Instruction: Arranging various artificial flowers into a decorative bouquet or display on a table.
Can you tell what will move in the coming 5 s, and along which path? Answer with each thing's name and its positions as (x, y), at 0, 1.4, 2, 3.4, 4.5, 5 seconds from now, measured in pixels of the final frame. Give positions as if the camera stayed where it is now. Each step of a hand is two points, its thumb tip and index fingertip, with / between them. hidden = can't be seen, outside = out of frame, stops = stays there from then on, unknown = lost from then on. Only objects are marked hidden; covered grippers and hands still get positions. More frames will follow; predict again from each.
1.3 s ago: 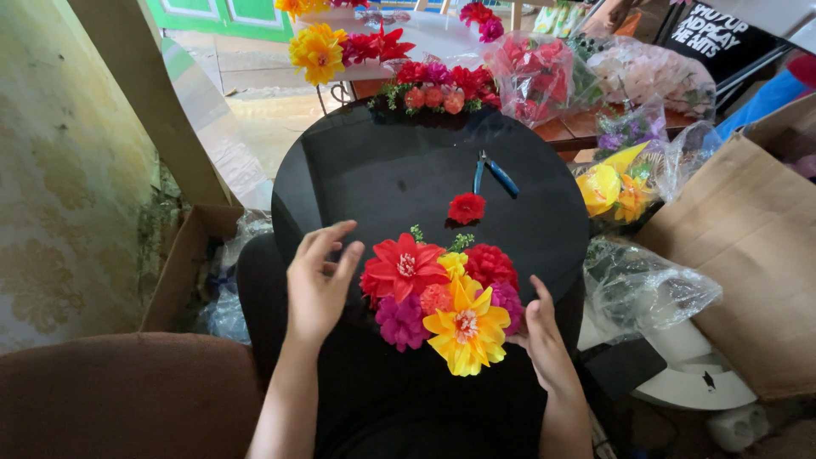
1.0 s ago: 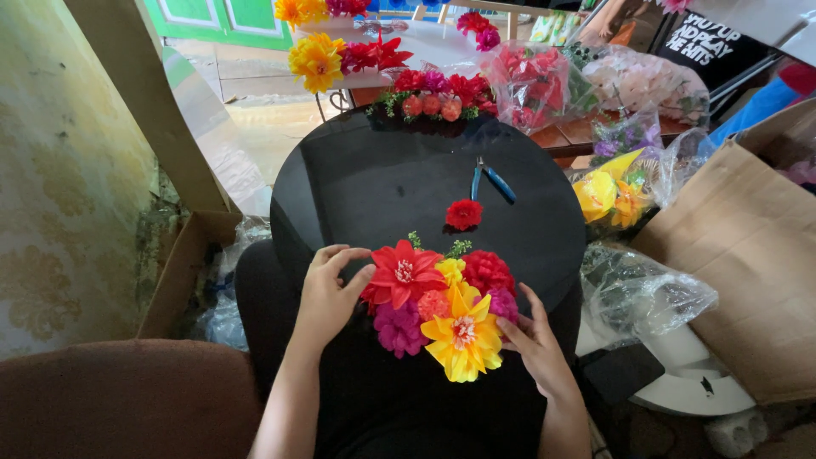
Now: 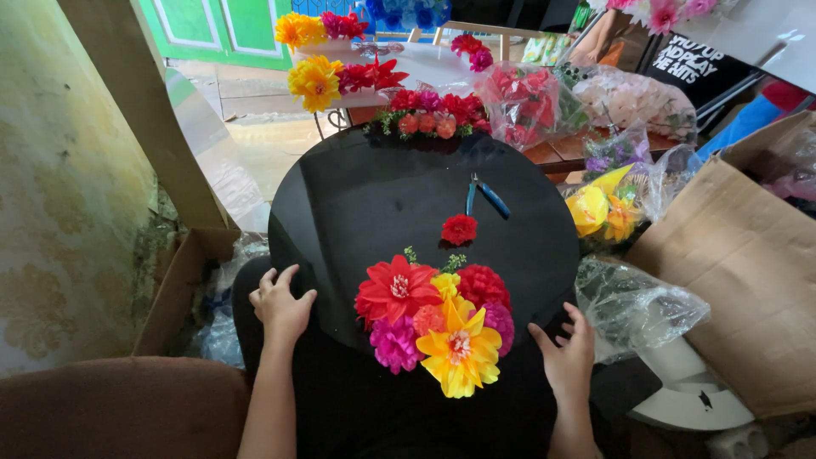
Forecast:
round black tabletop: (422, 233) (424, 251) (428, 271) (423, 282) (414, 281) (419, 292)
left hand: (311, 289)/(295, 268) (310, 286)/(296, 275) (315, 283)/(301, 274) (301, 289)/(292, 278) (302, 211)/(272, 204) (274, 234)/(285, 227)
right hand: (534, 324)/(566, 303) (529, 347)/(556, 320) (568, 350)/(578, 349) (536, 365)/(553, 355) (555, 285)/(579, 279) (582, 216)/(601, 207)

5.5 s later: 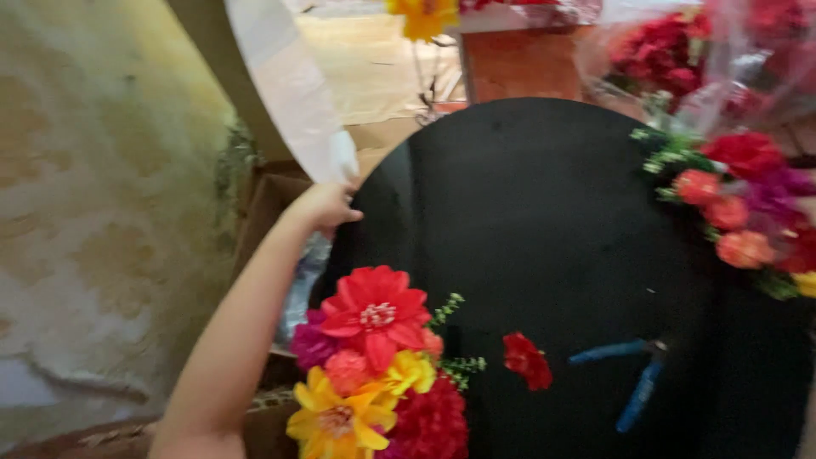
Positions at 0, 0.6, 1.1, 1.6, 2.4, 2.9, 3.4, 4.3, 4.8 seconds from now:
magenta artificial flower: (774, 196) (518, 256) (192, 405) (253, 441) (259, 447) (270, 444) (255, 457) outside outside
ruffled red artificial flower: (430, 418) (430, 418) (430, 418) (430, 418) (430, 418) (430, 418) (442, 436) (592, 369) (576, 365)
left hand: (360, 217)/(359, 199) (347, 221)/(356, 187) (203, 373)/(253, 353) (263, 383)/(293, 387) (264, 403)/(277, 398) (267, 410)/(291, 407) (243, 415)/(273, 421) (417, 426)/(411, 434) (417, 425)/(416, 426)
right hand: (749, 201)/(745, 171) (547, 260)/(560, 237) (291, 444)/(288, 389) (367, 458)/outside (435, 405)/(431, 375) outside/(452, 393) (447, 432)/(432, 402) (607, 377)/(605, 355) (591, 372)/(588, 344)

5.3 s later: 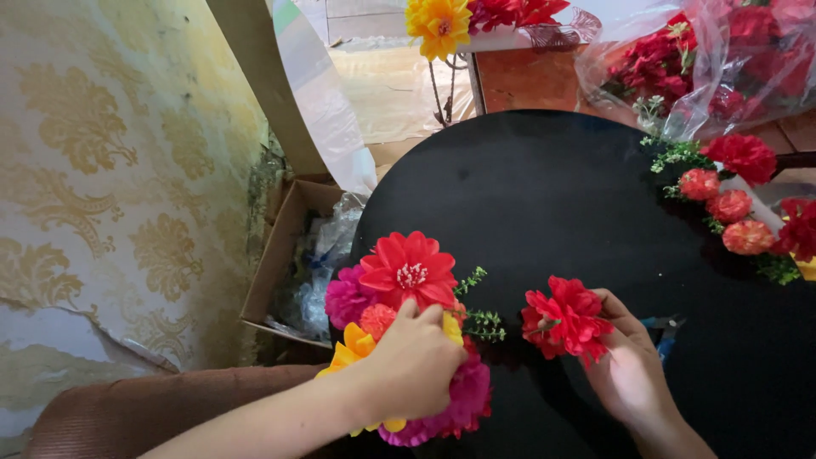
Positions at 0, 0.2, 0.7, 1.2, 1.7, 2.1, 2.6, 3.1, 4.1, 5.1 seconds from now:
magenta artificial flower: (464, 388) (463, 382) (470, 386) (461, 377) (465, 380) (465, 374) (459, 368) (451, 362) (455, 376) (450, 358)
ruffled red artificial flower: (570, 319) (566, 320) (560, 317) (550, 323) (538, 330) (539, 330) (506, 361) (521, 388) (515, 405) (553, 394)
left hand: (433, 382)/(435, 378) (436, 376)/(436, 374) (453, 372)/(447, 379) (440, 364)/(436, 371) (452, 374)/(444, 373) (452, 368)/(444, 367) (444, 364)/(443, 363) (409, 343)/(432, 359) (418, 359)/(442, 364) (433, 349)/(433, 350)
right hand: (584, 320)/(580, 297) (581, 322)/(579, 300) (574, 321)/(572, 300) (563, 319)/(558, 306) (556, 325)/(545, 312) (556, 325)/(549, 315) (517, 356)/(508, 345) (532, 375)/(513, 364) (501, 393)/(441, 361) (544, 384)/(482, 314)

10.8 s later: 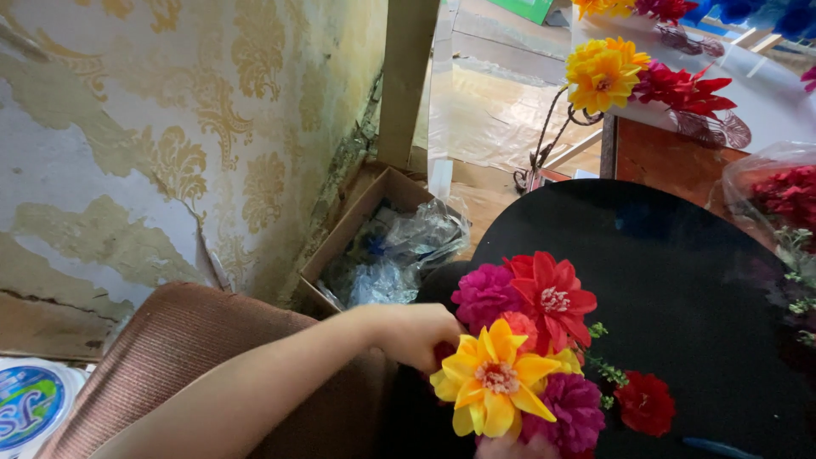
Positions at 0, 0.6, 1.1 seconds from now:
ruffled red artificial flower: (445, 352) (433, 345) (447, 335)
left hand: (431, 368)/(443, 362) (414, 333)/(443, 342) (433, 333)/(447, 337)
right hand: (489, 434)/(493, 410) (472, 428)/(484, 378) (469, 424)/(480, 383)

